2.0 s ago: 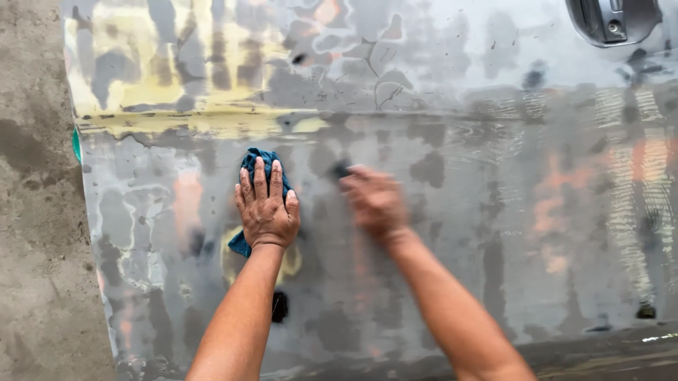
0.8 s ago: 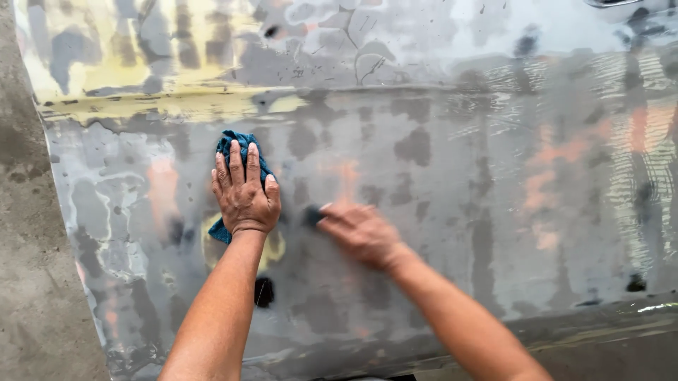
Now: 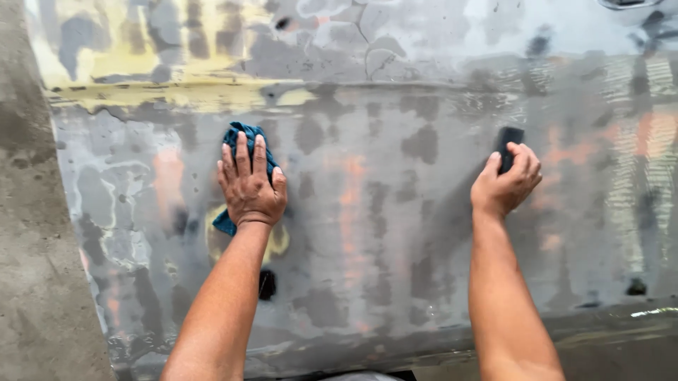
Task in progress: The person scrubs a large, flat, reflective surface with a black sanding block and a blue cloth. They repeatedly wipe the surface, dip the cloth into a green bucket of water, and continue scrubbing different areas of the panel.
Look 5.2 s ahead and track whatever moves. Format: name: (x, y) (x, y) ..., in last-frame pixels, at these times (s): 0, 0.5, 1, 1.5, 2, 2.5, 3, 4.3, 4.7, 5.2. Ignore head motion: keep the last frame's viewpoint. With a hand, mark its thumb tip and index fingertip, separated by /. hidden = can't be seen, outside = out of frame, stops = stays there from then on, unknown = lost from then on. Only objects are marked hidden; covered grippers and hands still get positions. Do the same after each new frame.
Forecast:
blue cloth: (245, 164) (247, 166) (246, 165) (248, 165) (422, 285) (221, 309) (224, 313) (216, 312) (219, 304) (219, 310)
black sanding block: (510, 146) (477, 168) (345, 245) (316, 286) (556, 272) (308, 354) (471, 302) (508, 302) (408, 297) (269, 331)
left hand: (278, 172)/(259, 138) (278, 171)/(260, 137) (278, 171)/(259, 138) (279, 171)/(259, 137) (443, 325)/(461, 294) (254, 311)/(225, 289) (257, 320)/(231, 293) (249, 313)/(222, 287) (252, 310)/(226, 283) (253, 316)/(226, 291)
right hand: (479, 156)/(488, 148) (468, 186)/(479, 173) (363, 266)/(350, 252) (341, 303)/(324, 290) (539, 279)/(558, 269) (329, 372)/(316, 357) (459, 315)/(468, 304) (492, 315)/(501, 305) (411, 315)/(407, 304) (295, 347)/(276, 335)

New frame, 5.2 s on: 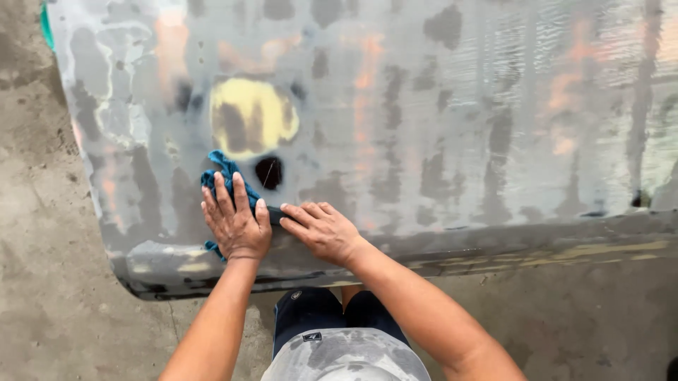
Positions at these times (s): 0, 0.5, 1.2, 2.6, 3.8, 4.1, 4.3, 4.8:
blue cloth: (228, 193) (314, 113) (283, 70) (277, 69) (278, 70) (276, 71) (279, 72) (271, 74)
black sanding block: (278, 216) (356, 130) (337, 157) (464, 7) (375, 74) (540, 8) (329, 64) (483, 11)
left hand: (261, 204)/(235, 175) (341, 132)/(339, 92) (318, 77)/(295, 42) (310, 77)/(288, 42) (309, 78)/(288, 43) (308, 77)/(287, 42) (309, 79)/(289, 43) (303, 81)/(281, 44)
right hand: (303, 232)/(285, 219) (363, 157)/(359, 140) (363, 167)/(348, 155) (459, 30)/(461, 14) (393, 95)/(380, 81) (523, 25)/(535, 9) (352, 91)/(332, 74) (473, 35)/(476, 16)

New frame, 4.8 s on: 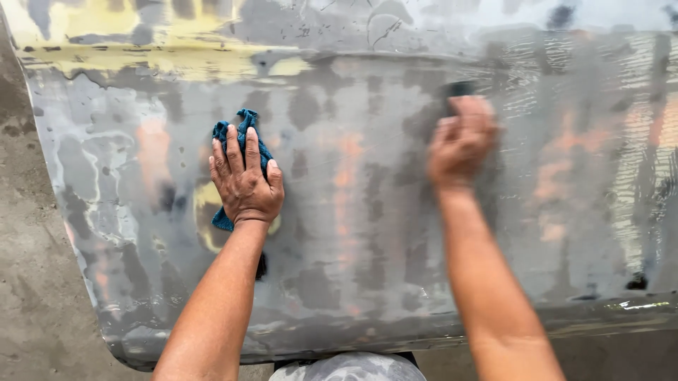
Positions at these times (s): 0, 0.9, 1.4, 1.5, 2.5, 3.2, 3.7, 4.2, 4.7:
blue cloth: (239, 159) (461, 120) (202, 159) (164, 194) (167, 205) (153, 273) (145, 276) (228, 287) (68, 261)
black sanding block: (460, 95) (527, 137) (532, 137) (535, 138) (430, 208) (392, 268) (396, 276) (299, 278) (89, 309)
left hand: (273, 162)/(249, 127) (493, 149)/(505, 107) (236, 168)/(206, 136) (205, 195)/(168, 171) (208, 212)/(179, 180) (183, 285)/(165, 256) (179, 287)/(158, 258) (245, 317)/(251, 291) (91, 274)/(69, 246)
right hand: (450, 117)/(453, 100) (513, 150)/(531, 136) (518, 149)/(533, 135) (520, 150)/(536, 137) (416, 218)/(428, 207) (380, 279)/(388, 270) (391, 290)/(395, 277) (301, 294)/(301, 280) (102, 327)/(93, 311)

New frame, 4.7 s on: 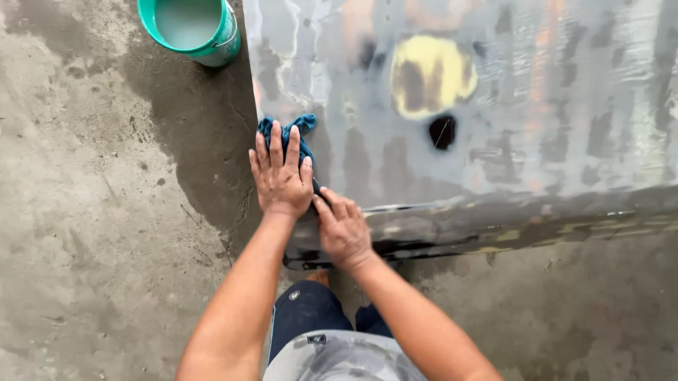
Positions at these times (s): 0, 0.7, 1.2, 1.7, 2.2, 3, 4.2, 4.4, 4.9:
blue cloth: (286, 143) (304, 82) (311, 49) (308, 32) (306, 23) (316, 10) (304, 51) (302, 55) (299, 54)
black sanding block: (317, 190) (386, 143) (335, 157) (349, 117) (470, 21) outside outside outside outside
left hand: (307, 158)/(291, 125) (326, 102)/(315, 65) (336, 73)/(323, 34) (334, 56)/(318, 17) (330, 49)/(315, 8) (344, 31)/outside (333, 76)/(311, 43) (331, 74)/(309, 42) (328, 72)/(307, 41)
right hand: (330, 210)/(322, 191) (399, 167)/(387, 150) (364, 175)/(343, 162) (374, 144)/(355, 126) (465, 45)/(469, 25) (391, 19)/outside (512, 1)/outside (374, 22)/(358, 3) outside

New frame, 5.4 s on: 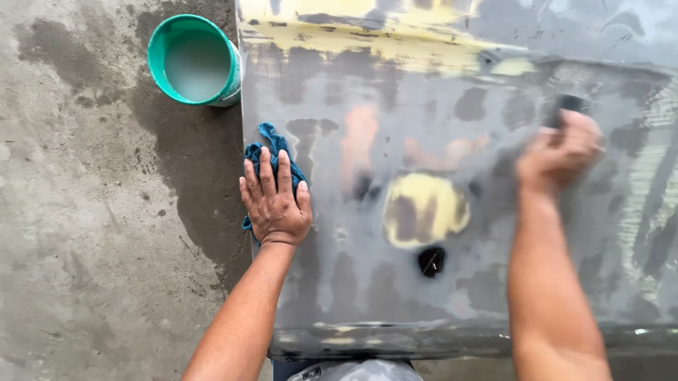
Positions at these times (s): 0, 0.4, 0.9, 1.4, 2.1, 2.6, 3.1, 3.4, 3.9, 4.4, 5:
blue cloth: (271, 165) (270, 163) (271, 164) (273, 164) (277, 158) (276, 157) (274, 158) (321, 116) (486, 172) (270, 181) (310, 229)
black sanding block: (568, 110) (305, 165) (330, 105) (539, 126) (428, 153) (472, 110) (532, 171) (533, 166) (549, 169) (545, 169) (536, 172)
left hand: (301, 186)/(281, 153) (302, 183)/(279, 153) (302, 182)/(282, 150) (303, 181)/(282, 149) (306, 179)/(286, 146) (305, 177)/(285, 144) (306, 176)/(286, 143) (358, 121)/(338, 82) (499, 207)/(518, 178) (301, 195)/(279, 166) (332, 252)/(327, 220)
right hand: (533, 129)/(533, 110) (344, 187)/(323, 162) (350, 138)/(333, 114) (520, 145)/(534, 129) (433, 171)/(430, 160) (463, 126)/(469, 116) (524, 181)/(533, 171) (522, 180)/(534, 168) (538, 179)/(550, 171) (533, 179)/(545, 171) (525, 187)/(536, 175)

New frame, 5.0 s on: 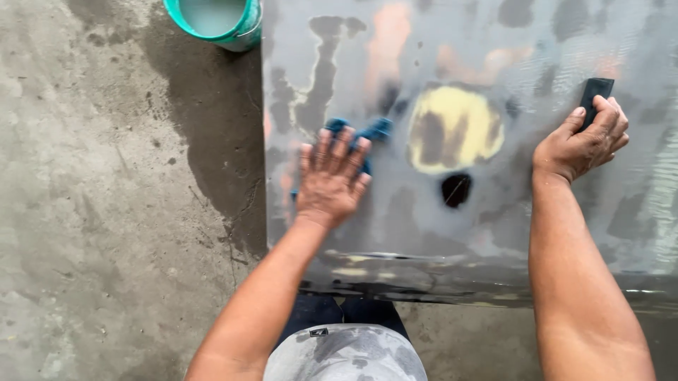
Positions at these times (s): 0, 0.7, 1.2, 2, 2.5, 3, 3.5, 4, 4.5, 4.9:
blue cloth: (344, 150) (267, 184) (364, 219) (475, 117) (383, 96) (405, 76) (394, 74) (407, 66) (410, 71) (411, 71)
black sanding block: (596, 97) (393, 123) (461, 112) (339, 124) (278, 122) (307, 188) (312, 205) (328, 165) (328, 105) outside
left hand: (366, 177)/(364, 140) (290, 206)/(279, 173) (395, 251)/(408, 218) (337, 162)/(345, 139) (263, 139)/(267, 115) (287, 206)/(299, 193) (291, 216)/(303, 204) (308, 186)/(321, 173) (307, 130)/(320, 108) (282, 27)/outside
right hand: (581, 116)/(596, 102) (406, 145)/(403, 133) (448, 125)/(455, 110) (454, 127)/(485, 92) (355, 117)/(371, 73) (374, 86)/(408, 51) (367, 91)/(390, 49) (377, 83)/(409, 44) stops

